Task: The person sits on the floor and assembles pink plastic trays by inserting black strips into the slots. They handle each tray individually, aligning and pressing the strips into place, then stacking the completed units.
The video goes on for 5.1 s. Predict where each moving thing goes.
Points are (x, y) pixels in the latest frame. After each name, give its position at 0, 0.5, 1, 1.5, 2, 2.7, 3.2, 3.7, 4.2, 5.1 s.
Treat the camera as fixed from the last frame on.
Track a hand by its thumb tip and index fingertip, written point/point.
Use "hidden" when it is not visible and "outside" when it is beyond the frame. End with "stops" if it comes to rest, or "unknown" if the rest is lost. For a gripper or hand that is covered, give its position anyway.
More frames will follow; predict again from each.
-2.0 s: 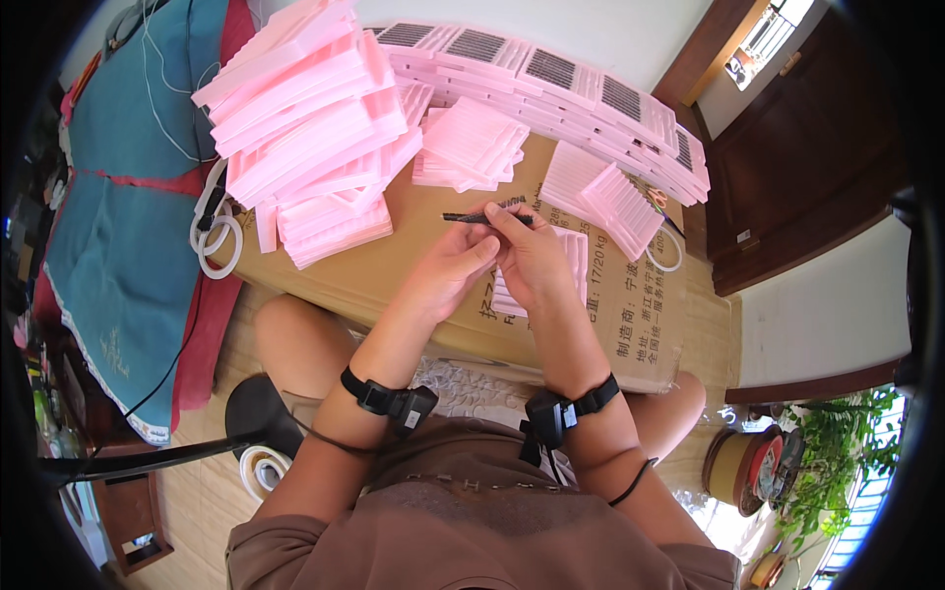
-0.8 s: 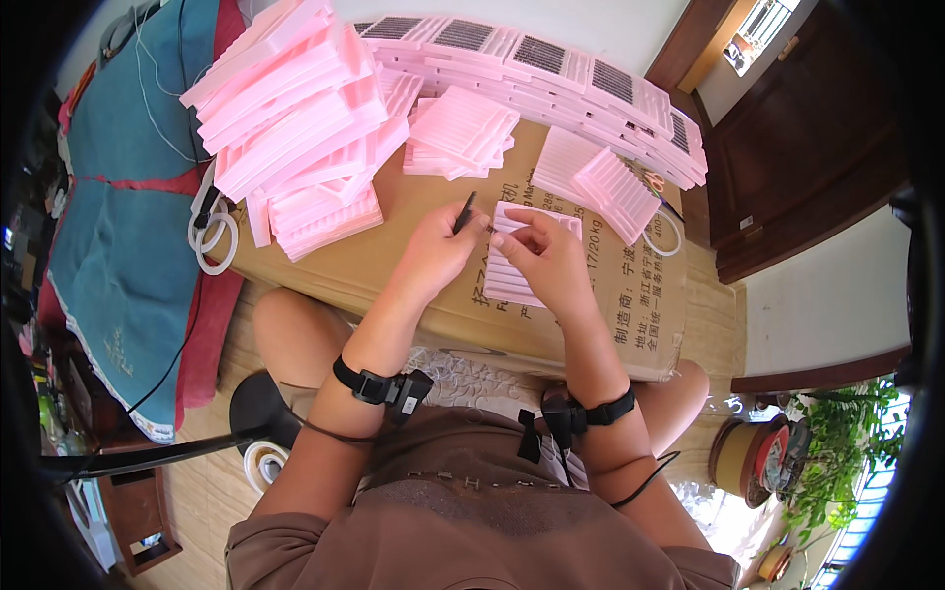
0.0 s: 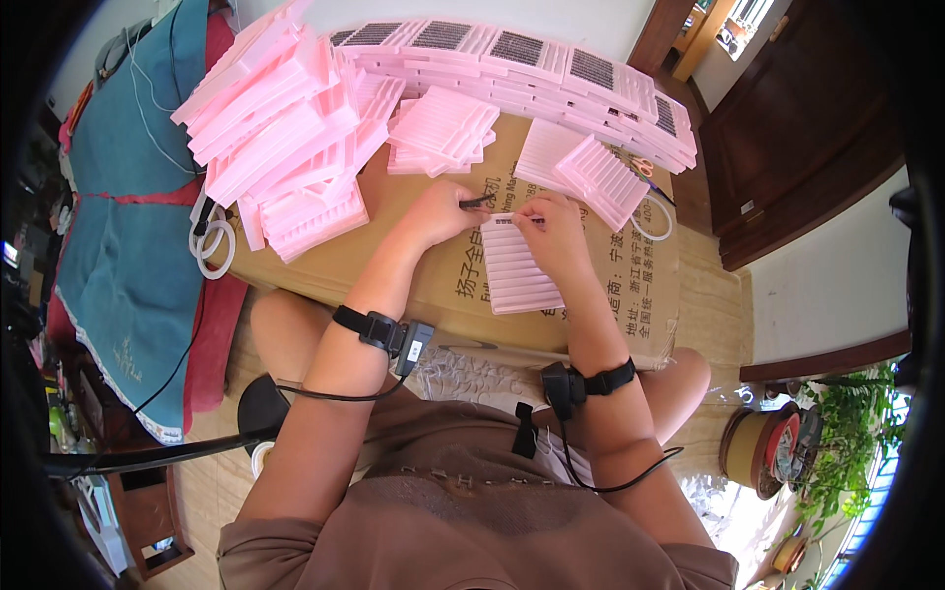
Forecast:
bundle of black strips: (472, 202) (467, 204) (466, 204) (469, 207) (471, 206) (473, 205) (473, 205) (464, 194) (474, 228) (488, 215)
left hand: (483, 217)/(480, 213) (479, 219)/(480, 216) (476, 222)/(481, 216) (484, 231)/(479, 217) (486, 229)/(477, 217) (486, 229)/(476, 219) (485, 229)/(476, 218) (485, 213)/(484, 197) (482, 210)/(492, 221) (493, 216)/(507, 219)
right hand: (519, 219)/(522, 217) (508, 224)/(509, 227) (507, 225)/(509, 228) (508, 225)/(509, 228) (519, 236)/(529, 231) (534, 226)/(542, 228) (550, 221)/(549, 222) (520, 237)/(499, 230) (487, 201)/(484, 204) (489, 203)/(487, 205)

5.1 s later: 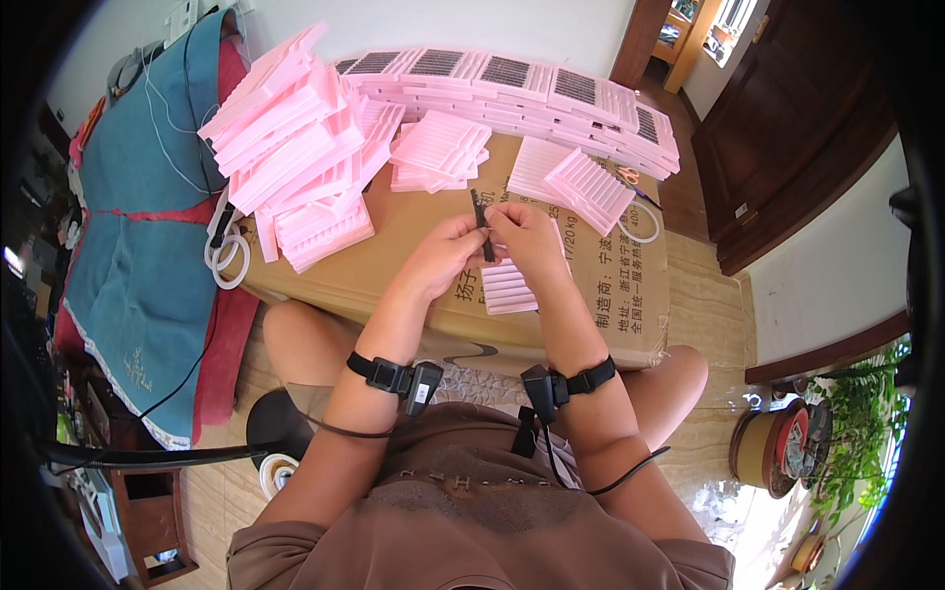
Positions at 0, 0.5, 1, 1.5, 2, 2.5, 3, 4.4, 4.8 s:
bundle of black strips: (483, 226) (486, 225) (452, 208) (471, 228) (471, 228) (470, 229) (475, 225) stops
black strip: hidden hidden (520, 214) (504, 242) stops
left hand: (488, 226)/(501, 228) (489, 225)/(503, 229) (462, 221)/(465, 221) (474, 242)/(472, 237) (473, 243)/(474, 237) (471, 244)/(474, 239) (480, 247)/(473, 239) stops
right hand: (483, 214)/(482, 217) (493, 212)/(486, 218) (523, 218)/(519, 212) (503, 242)/(504, 239) (504, 244)/(505, 242) (505, 241)/(505, 242) (506, 241)/(506, 243) (531, 241)/(537, 243) (550, 239)/(542, 234)

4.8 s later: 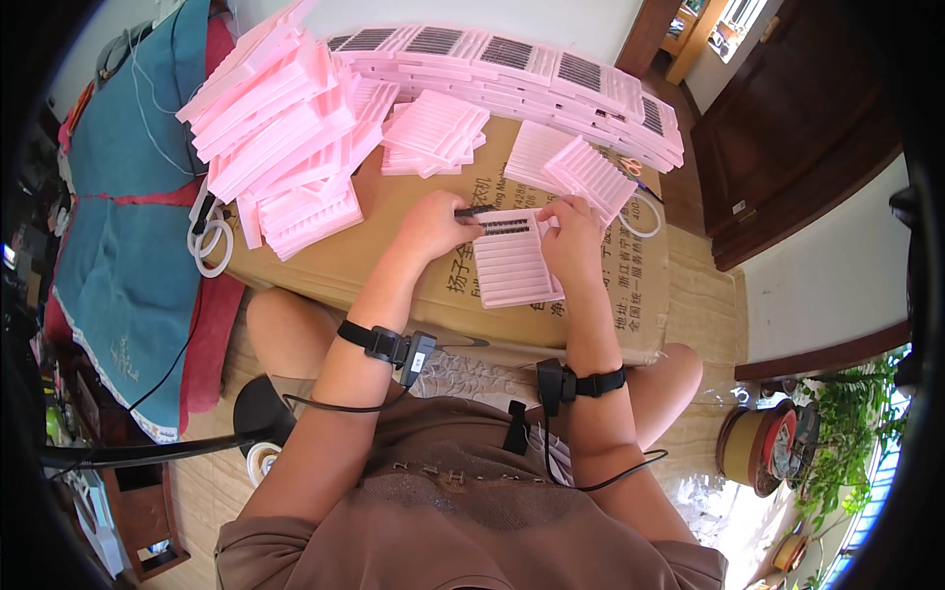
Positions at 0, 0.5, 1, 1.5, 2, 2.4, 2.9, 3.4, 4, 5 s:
black strip: hidden hidden hidden (494, 195) (505, 213) (503, 229) stops
left hand: (478, 233)/(466, 226) (474, 220)/(469, 215) (486, 212)/(496, 227) (476, 201)/(498, 211) (472, 211)/(479, 221) (465, 223)/(465, 222) (471, 230)/(464, 232) stops
right hand: (548, 228)/(539, 224) (509, 238)/(494, 233) (487, 199)/(479, 205) (495, 193)/(489, 198) (504, 205)/(504, 208) (509, 230)/(513, 228) (500, 235)/(501, 236) (501, 234)/(502, 235) (511, 245)/(520, 238) (532, 233)/(535, 236)

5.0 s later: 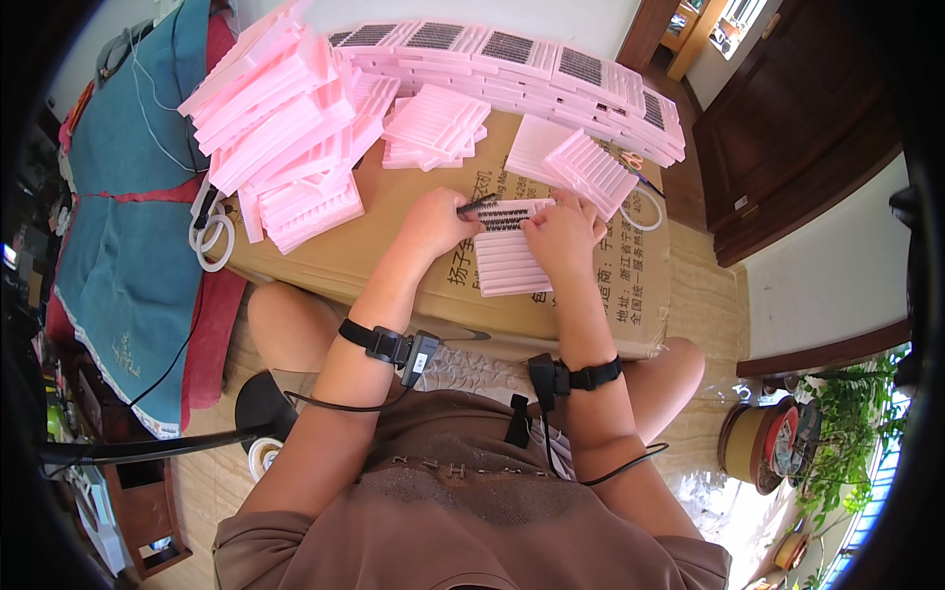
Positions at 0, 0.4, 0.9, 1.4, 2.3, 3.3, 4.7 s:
bundle of black strips: (472, 205) (471, 204) (456, 194) (468, 209) (462, 217) (478, 218) (472, 215)
black strip: hidden hidden hidden (495, 190) (503, 234) stops
left hand: (477, 229)/(467, 224) (476, 229)/(466, 224) (479, 213)/(478, 206) (482, 200)/(497, 212) (468, 225)/(469, 224) (479, 235)/(466, 226) (475, 233)/(466, 223)
right hand: (533, 226)/(537, 229) (542, 228)/(524, 225) (503, 209)/(494, 205) (500, 191)/(493, 199) (503, 232)/(505, 232) (501, 233)/(504, 234) (542, 227)/(543, 227)

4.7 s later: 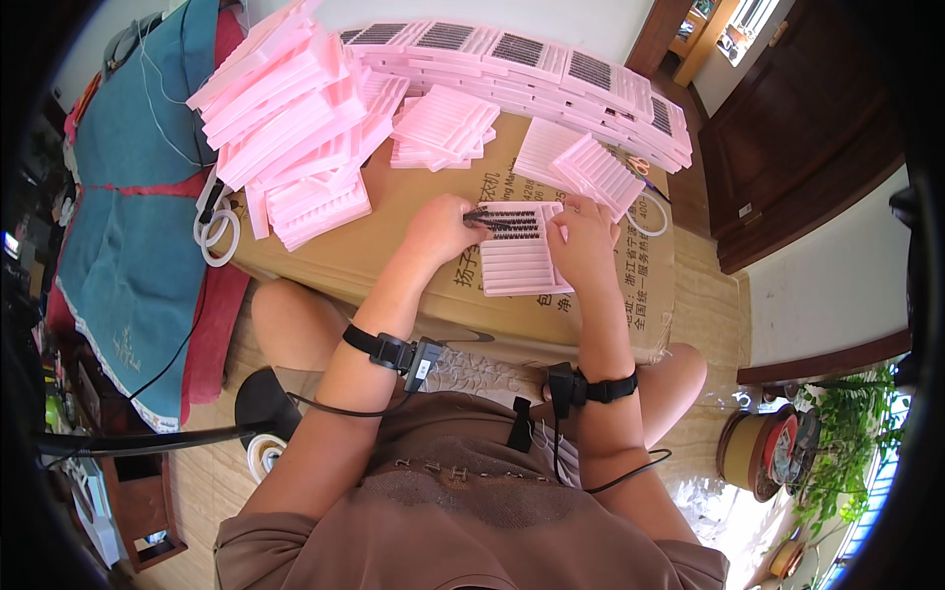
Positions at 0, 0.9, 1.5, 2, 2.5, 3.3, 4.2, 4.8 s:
black strip: hidden hidden (507, 189) (508, 225) (511, 240) stops
left hand: (482, 235)/(473, 224) (484, 203)/(488, 218) (485, 202)/(500, 215) (478, 222)/(477, 216) (484, 230)/(478, 226) stops
right hand: (549, 231)/(550, 231) (499, 199)/(495, 202) (512, 198)/(502, 202) (524, 236)/(522, 233) (512, 240)/(513, 238) (509, 242)/(514, 240) (539, 242)/(545, 242) (543, 240)/(547, 240)

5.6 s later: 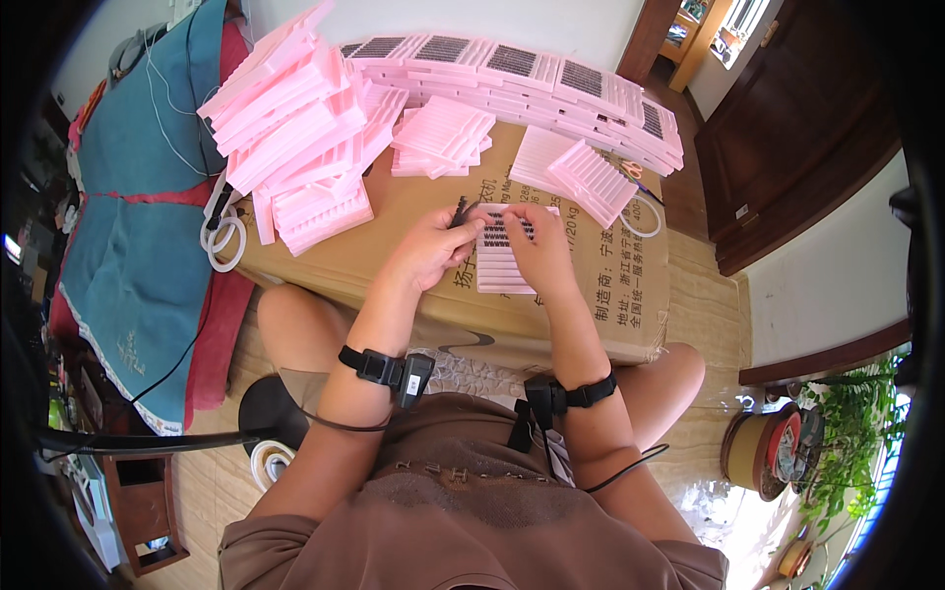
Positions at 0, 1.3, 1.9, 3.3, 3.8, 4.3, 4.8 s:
bundle of black strips: (459, 215) (456, 223) (467, 233) (473, 228) (474, 229) (473, 227) (463, 214)
black strip: hidden (509, 225) (506, 251) stops
left hand: (479, 225)/(484, 226) (469, 229)/(470, 228) (472, 247)/(473, 241) (483, 252)/(473, 245) (482, 252)/(473, 245) (482, 251)/(474, 244) (483, 230)/(487, 226)
right hand: (507, 225)/(502, 215) (525, 234)/(524, 233) (505, 252)/(508, 251) (534, 253)/(541, 253) (533, 252)/(540, 252) (549, 252)/(538, 251) (509, 242)/(499, 240)

